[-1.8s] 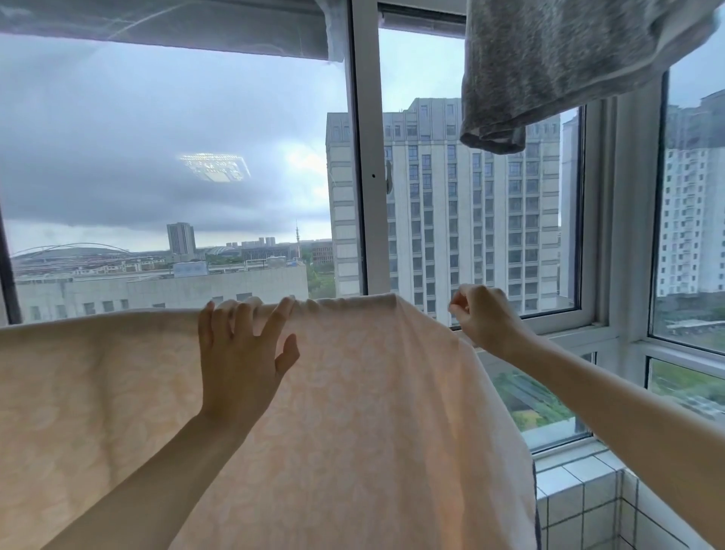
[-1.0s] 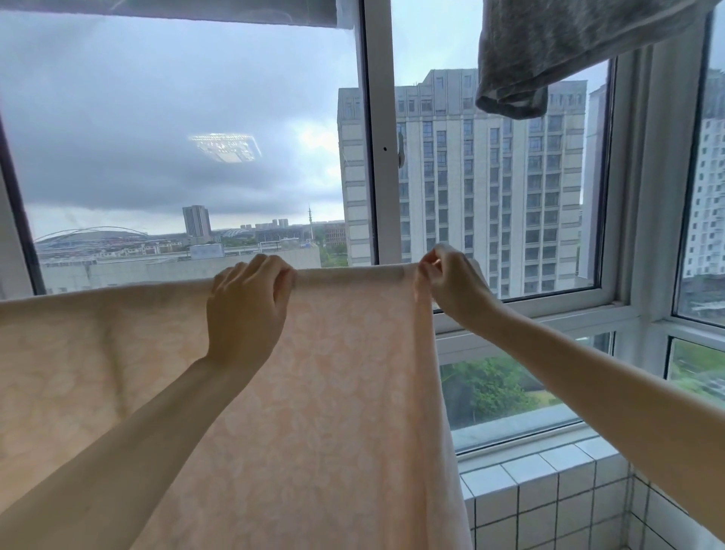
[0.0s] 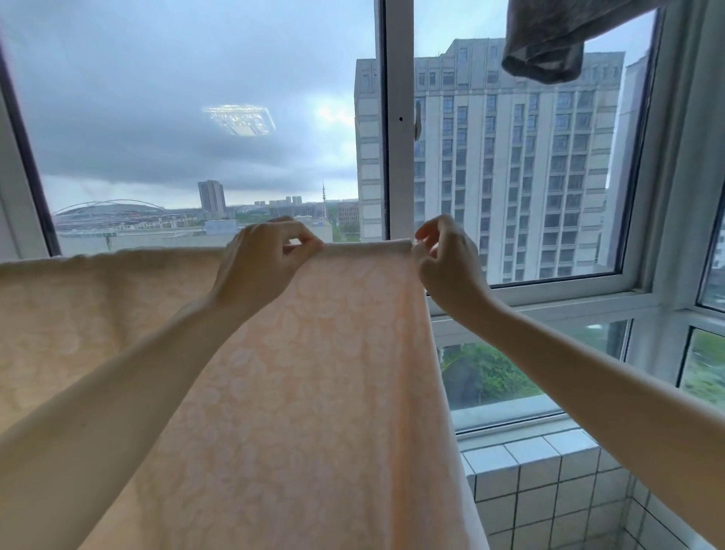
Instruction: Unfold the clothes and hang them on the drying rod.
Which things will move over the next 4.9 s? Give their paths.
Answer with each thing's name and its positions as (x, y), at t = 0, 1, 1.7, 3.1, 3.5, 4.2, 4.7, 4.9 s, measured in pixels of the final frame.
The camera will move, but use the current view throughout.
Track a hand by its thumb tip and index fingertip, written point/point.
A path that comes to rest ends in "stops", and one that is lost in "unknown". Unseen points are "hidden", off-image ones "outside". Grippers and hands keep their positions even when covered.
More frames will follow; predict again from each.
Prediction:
peach patterned sheet with dark trim: (255, 397) (252, 374) (166, 407) (51, 460) (27, 452) (18, 447) outside outside
left hand: (322, 238)/(319, 244) (268, 247)/(261, 249) (106, 274)/(65, 250) (38, 369)/(31, 369) outside outside outside outside
right hand: (419, 243)/(417, 237) (368, 237)/(368, 238) (287, 283)/(297, 250) (276, 333)/(265, 325) (184, 262)/(192, 231) (88, 263)/(91, 259) outside outside

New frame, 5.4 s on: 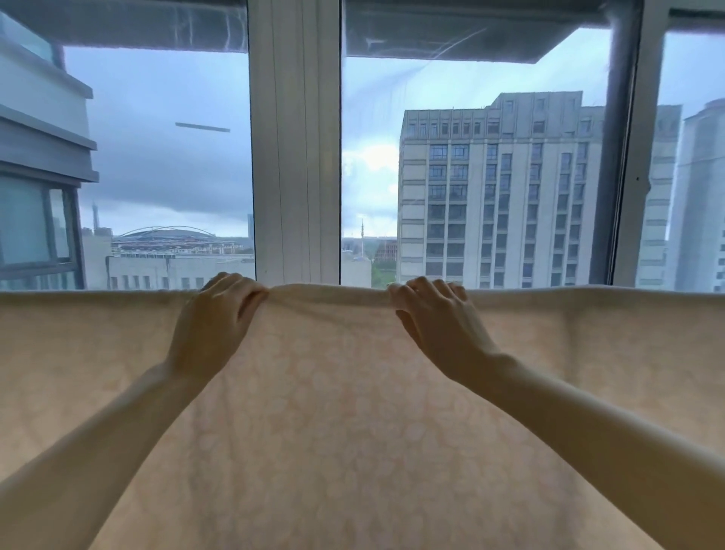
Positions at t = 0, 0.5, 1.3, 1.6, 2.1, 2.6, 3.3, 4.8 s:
peach patterned sheet with dark trim: (357, 420) (328, 418) (273, 422) (264, 421) (203, 429) (103, 424) (77, 421) (46, 417)
left hand: (263, 295)/(262, 295) (263, 315)/(258, 319) (207, 289)/(206, 278) (149, 295)/(150, 292) (137, 324)/(132, 328) (99, 301)/(100, 302) outside/(2, 289) outside
right hand: (400, 310)/(394, 288) (333, 318)/(331, 287) (305, 308)/(264, 282) (297, 314)/(261, 283) (219, 314)/(195, 285) (169, 318)/(152, 286) (138, 317)/(133, 288) (30, 328)/(38, 294)

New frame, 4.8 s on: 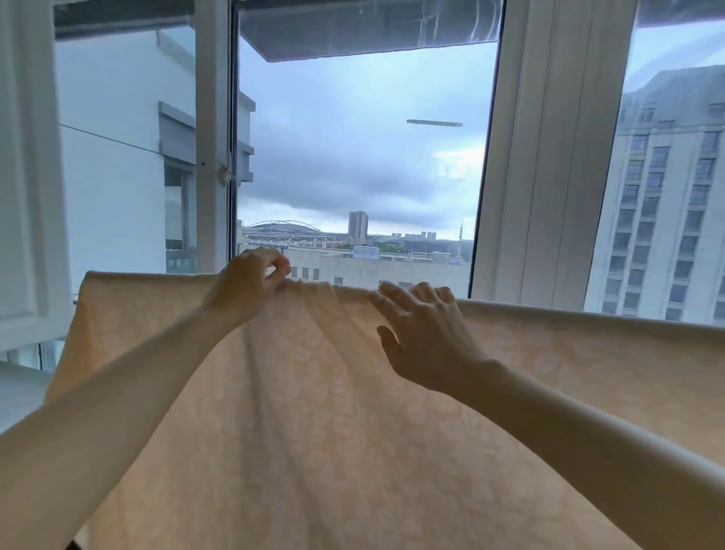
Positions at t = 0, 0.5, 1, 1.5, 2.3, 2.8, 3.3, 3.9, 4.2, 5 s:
peach patterned sheet with dark trim: (379, 420) (310, 409) (277, 412) (288, 403) (292, 404) (246, 391) (228, 395) (236, 393) (210, 386) (172, 381)
left hand: (287, 266)/(288, 266) (258, 263)/(257, 275) (216, 298)/(202, 307) (237, 303)/(222, 310) (186, 271)/(189, 284) (133, 248)/(137, 258) (127, 280)/(124, 278) (121, 285)/(125, 276) (116, 283)/(124, 272) (72, 285)/(81, 289)
right hand: (380, 328)/(373, 291) (340, 318)/(340, 286) (282, 321)/(291, 282) (260, 314)/(262, 273) (253, 310)/(250, 272) (229, 305)/(238, 269) (216, 318)/(218, 272) (198, 316)/(201, 289) (164, 301)/(164, 272) (123, 303)/(115, 274)

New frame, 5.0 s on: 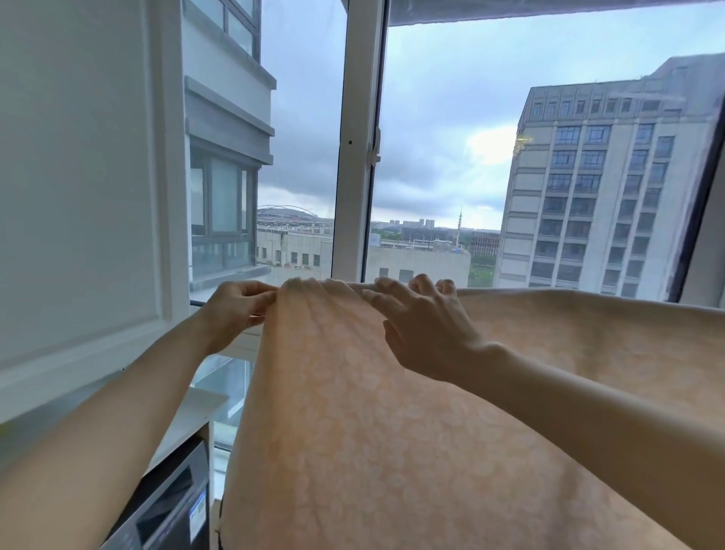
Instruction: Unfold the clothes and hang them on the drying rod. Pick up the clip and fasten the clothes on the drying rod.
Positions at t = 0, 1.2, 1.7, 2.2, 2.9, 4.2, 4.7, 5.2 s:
peach patterned sheet with dark trim: (464, 425) (473, 444) (481, 437) (475, 414) (479, 427) outside stops
left hand: (280, 293)/(285, 298) (283, 309)/(280, 294) (297, 291)/(302, 300) (304, 266)/(306, 270) (297, 295)/(297, 297) (158, 432)/(165, 417) outside unknown
right hand: (385, 322)/(364, 283) (398, 331)/(376, 312) (425, 281)/(428, 285) (432, 236)/(436, 243) (420, 278)/(420, 281) (263, 372)/(250, 353) outside outside

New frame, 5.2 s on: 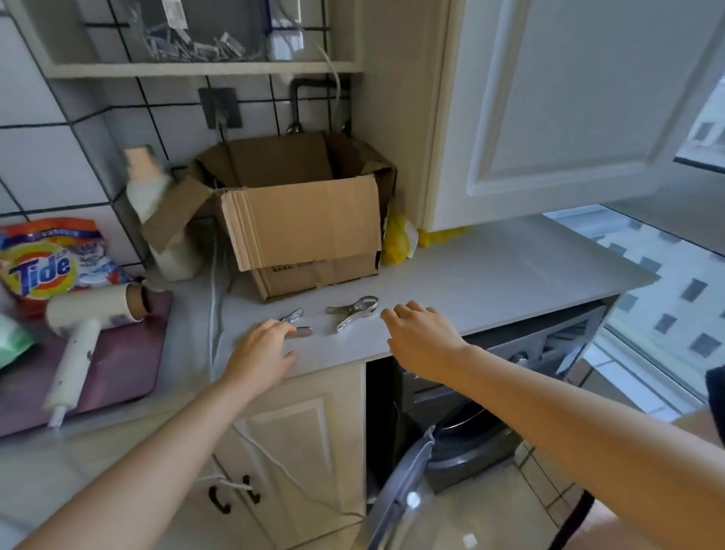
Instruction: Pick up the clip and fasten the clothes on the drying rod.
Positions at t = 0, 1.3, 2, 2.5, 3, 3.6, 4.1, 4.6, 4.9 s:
metal clothes clip: (293, 322) (302, 311) (453, 321) outside outside hidden hidden hidden hidden
metal clothes clip: (355, 311) (345, 324) (517, 347) outside hidden hidden hidden hidden hidden
left hand: (294, 351)/(294, 329) (318, 327)/(308, 292) (455, 350)/(459, 303) outside unknown
right hand: (393, 334)/(387, 314) (350, 320)/(336, 284) (495, 363)/(513, 317) outside unknown

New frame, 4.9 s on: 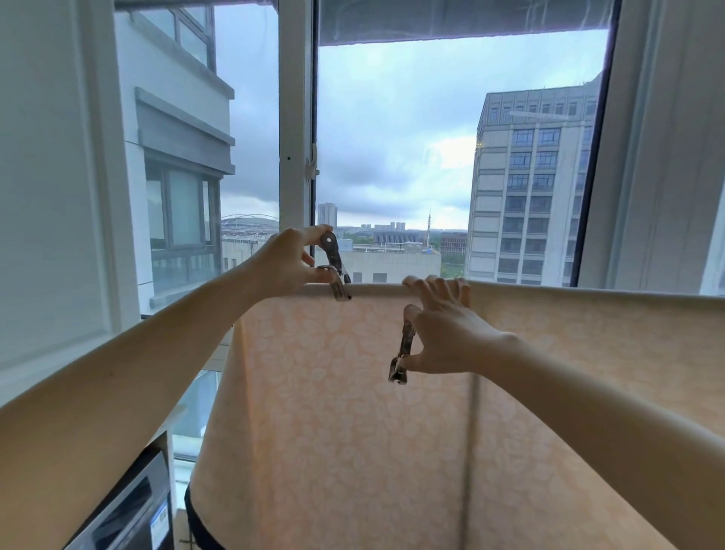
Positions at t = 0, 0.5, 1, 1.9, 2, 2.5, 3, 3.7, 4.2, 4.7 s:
metal clothes clip: (403, 353) (403, 354) (445, 347) (661, 369) (695, 372) outside outside outside outside outside
left hand: (339, 281)/(338, 234) (350, 288)/(371, 258) (411, 293)/(418, 273) (598, 312)/(600, 281) (613, 310)/(617, 283) (698, 299)/(704, 281) outside outside outside outside
right hand: (399, 363)/(415, 333) (396, 364)/(412, 331) (444, 359)/(460, 323) (669, 378)/(679, 341) (705, 383)/(711, 344) outside outside outside outside outside

